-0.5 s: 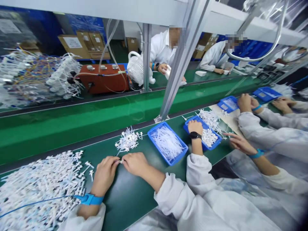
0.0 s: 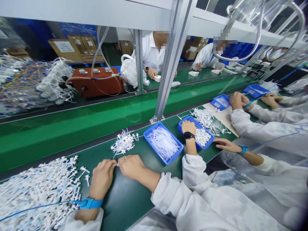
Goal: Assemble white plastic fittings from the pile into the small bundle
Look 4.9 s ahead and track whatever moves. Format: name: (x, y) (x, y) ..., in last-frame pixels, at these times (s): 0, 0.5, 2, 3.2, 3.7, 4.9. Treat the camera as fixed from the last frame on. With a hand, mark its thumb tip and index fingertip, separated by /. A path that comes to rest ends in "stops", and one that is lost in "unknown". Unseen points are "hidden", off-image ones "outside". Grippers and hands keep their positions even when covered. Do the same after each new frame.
small white plastic fitting: (117, 164) (117, 164) (117, 164) (117, 162) (110, 149) (96, 166)
left hand: (115, 164)/(116, 163) (115, 164)/(116, 163) (116, 164)/(116, 164) (116, 166)/(117, 163) (112, 150)/(114, 149) (101, 167)/(102, 165)

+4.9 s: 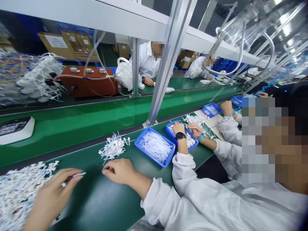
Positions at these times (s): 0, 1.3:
small white plastic fitting: (80, 174) (103, 168)
left hand: (85, 175)/(86, 173) (99, 165)/(101, 168)

